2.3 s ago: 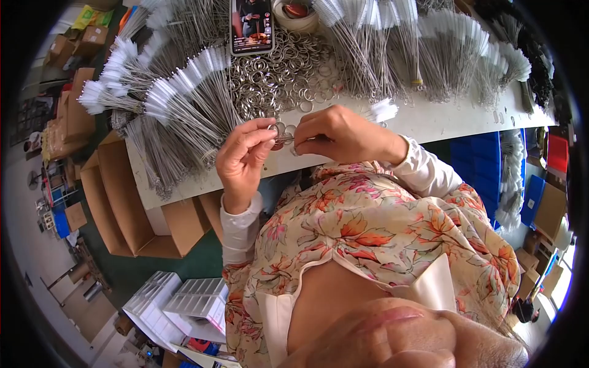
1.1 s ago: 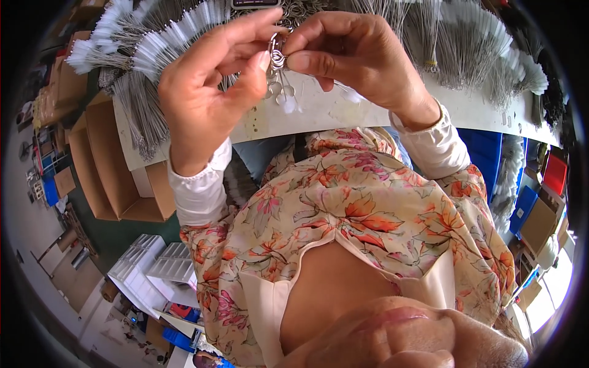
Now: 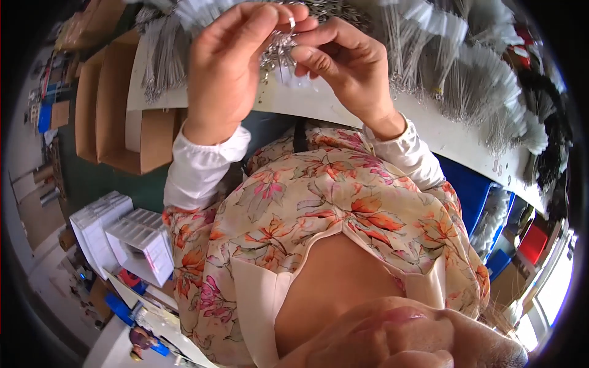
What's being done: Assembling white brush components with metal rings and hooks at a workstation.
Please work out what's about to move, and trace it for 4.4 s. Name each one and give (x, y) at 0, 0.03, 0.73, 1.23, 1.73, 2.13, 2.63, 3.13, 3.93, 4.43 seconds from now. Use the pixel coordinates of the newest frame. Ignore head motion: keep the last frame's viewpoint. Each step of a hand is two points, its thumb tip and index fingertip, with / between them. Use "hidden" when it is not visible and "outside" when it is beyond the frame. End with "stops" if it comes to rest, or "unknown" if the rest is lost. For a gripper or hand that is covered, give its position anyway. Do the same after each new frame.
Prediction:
white brush set on metal ring: (283, 55) (276, 62) (220, 161) (241, 198) hidden hidden hidden hidden hidden hidden
cardboard box of brushes: (179, 124) (179, 124) (179, 124) (179, 124) (195, 173) (211, 166) (224, 173) (200, 172) (193, 265) (193, 265)
left hand: (257, 17)/(281, 17) (246, 16)/(274, 17) (242, 139)/(241, 136) (264, 187)/(264, 187) (191, 187)/(183, 189) (211, 191)/(210, 191) (221, 225)/(217, 226) (262, 198)/(252, 196) (273, 222)/(273, 218) (296, 228)/(298, 223)
right hand: (297, 60)/(292, 50) (289, 63)/(285, 51) (274, 117)/(272, 115) (274, 124)/(271, 122) (284, 100)/(281, 105) (294, 86)/(293, 90) (300, 85)/(300, 90) (274, 105)/(272, 109) (257, 111)/(253, 116) (263, 104)/(261, 109)

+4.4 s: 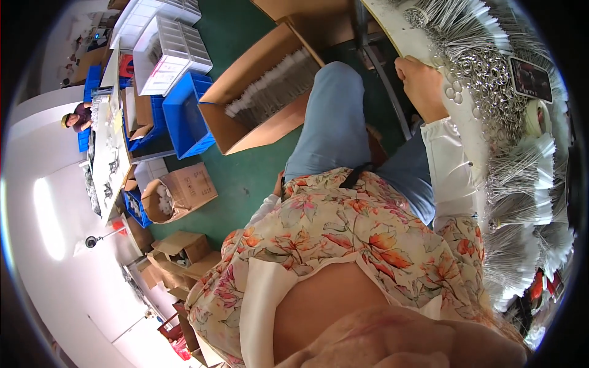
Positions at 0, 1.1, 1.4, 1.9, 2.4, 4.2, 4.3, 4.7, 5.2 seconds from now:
cardboard box of brushes: (260, 90) (260, 90) (260, 90) (215, 58) (227, 51) (310, 71) (312, 75) (312, 63) (312, 63)
left hand: (286, 172)/(291, 170) (301, 184)/(305, 185) (286, 161)/(288, 164) (206, 106)/(204, 103) (221, 110)/(217, 108) (263, 113)/(271, 109) (265, 118)/(273, 115) (267, 83)/(264, 83) (312, 98)/(310, 105)
right hand: (409, 74)/(405, 75) (411, 70)/(405, 68) (414, 72)/(411, 71) (419, 77)/(413, 76) (424, 83)/(419, 81) (418, 81)/(412, 77) (419, 80)/(413, 76) (420, 82)/(413, 78) (424, 87)/(420, 85)

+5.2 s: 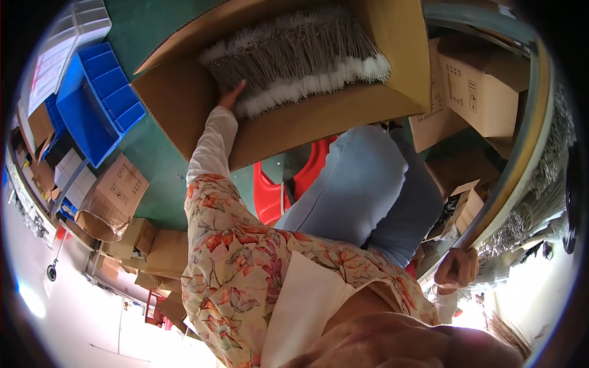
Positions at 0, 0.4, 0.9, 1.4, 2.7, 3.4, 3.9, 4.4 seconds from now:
left hand: (247, 77)/(237, 77) (255, 70)/(219, 79) (351, 126)/(347, 122) (391, 179)/(391, 168) (472, 305)/(469, 285) unknown
right hand: (456, 247)/(455, 246) (453, 251)/(454, 249) (436, 259)/(439, 260) (432, 297)/(428, 295) (439, 333)/(435, 319) (510, 221)/(507, 220) (519, 211)/(515, 210) (508, 295)/(509, 292)

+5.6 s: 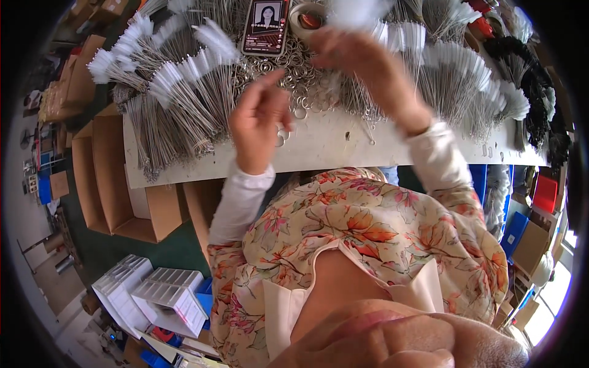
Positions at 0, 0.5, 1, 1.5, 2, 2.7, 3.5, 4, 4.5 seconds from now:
bunch of white wire brushes: (350, 23) (318, 139) (357, 146) (421, 137) (353, 123) (349, 133) (347, 128) (319, 120) (325, 131)
hinged metal ring: hidden hidden hidden hidden (310, 102) (302, 124) (294, 115) (294, 109) (289, 112)
left hand: (276, 94)/(277, 81) (322, 125)/(323, 113) (323, 162)/(320, 124) (313, 120)/(312, 112) (304, 97)/(301, 97) (297, 112)/(300, 108) (293, 121)/(291, 96) (288, 115)/(289, 90) (283, 116)/(288, 95)
right hand: (350, 54)/(322, 50) (335, 74)/(317, 77) (325, 145)/(322, 143) (367, 147)/(365, 145) (337, 115)/(333, 113) (318, 135)/(313, 128) (314, 132)/(308, 125) (306, 109)/(302, 111) (308, 112)/(301, 117)

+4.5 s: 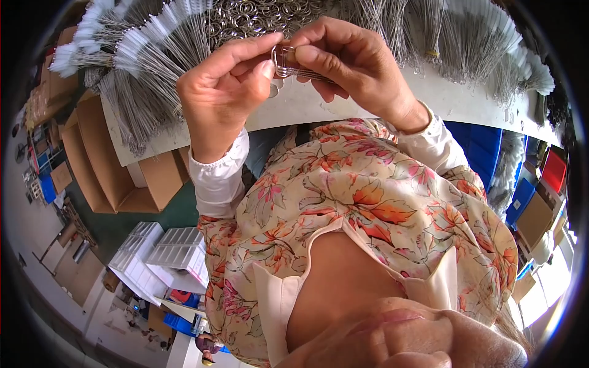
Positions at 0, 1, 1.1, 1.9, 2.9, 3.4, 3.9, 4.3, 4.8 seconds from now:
bunch of white wire brushes: (327, 78) (342, 82) stops
hinged metal ring: (276, 58) (274, 86) (274, 86) (274, 86) (274, 86) (274, 86) (274, 86) hidden hidden
bunch of white wire brushes: hidden hidden hidden hidden hidden hidden outside (293, 102) (388, 79)
left hand: (268, 65)/(272, 36) (180, 37)/(174, 44) (178, 38)/(172, 44) (125, 105)/(122, 108) (122, 112)/(120, 116) (82, 129)/(81, 120) (247, 50)/(266, 38) (299, 62)/(296, 53) (392, 137)/(376, 4)
right hand: (300, 58)/(292, 64) (340, 32)/(342, 25) (359, 8)/(362, 3) outside (522, 66)/(522, 67) (542, 71)/(546, 75) outside (337, 26)/(308, 25) (340, 88)/(336, 84)

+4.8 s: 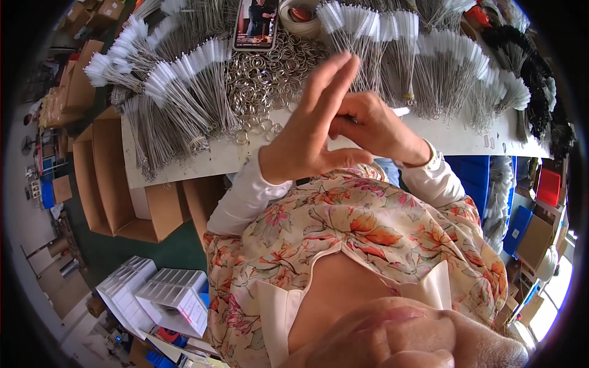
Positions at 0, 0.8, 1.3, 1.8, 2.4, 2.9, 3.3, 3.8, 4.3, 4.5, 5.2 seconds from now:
bunch of white wire brushes: (333, 129) (333, 129) (338, 135) (331, 126) (324, 126) (301, 122) (299, 117) (299, 120) (297, 125) (281, 142) (268, 177)
hinged metal ring: hidden (276, 131) (280, 125) (279, 118) (278, 118) (280, 101) (282, 94) (288, 93) (291, 114) (266, 135) (251, 159)
bunch of white wire brushes: (364, 118) (444, 143) (352, 128) (349, 126) (333, 129) (313, 103) (305, 106) (306, 111) (302, 126) (279, 152) (257, 190)
left hand: (366, 160)/(346, 59) (278, 137)/(267, 133) (278, 122)/(270, 123) (275, 118)/(276, 107) (273, 121)/(279, 106) (276, 108)/(266, 80) (271, 100)/(269, 75) (275, 91)/(275, 76) (266, 105)/(271, 103) (230, 127)/(254, 118) (258, 205)/(245, 195)
right hand: (326, 127)/(324, 125) (406, 129)/(407, 128) (300, 148)/(304, 144) (298, 136)/(301, 133) (298, 135)/(297, 133) (307, 96)/(299, 101) (290, 91)/(286, 94) (302, 99)/(295, 99) (306, 115)/(296, 109) (276, 149)/(272, 130) (248, 153)/(249, 157)

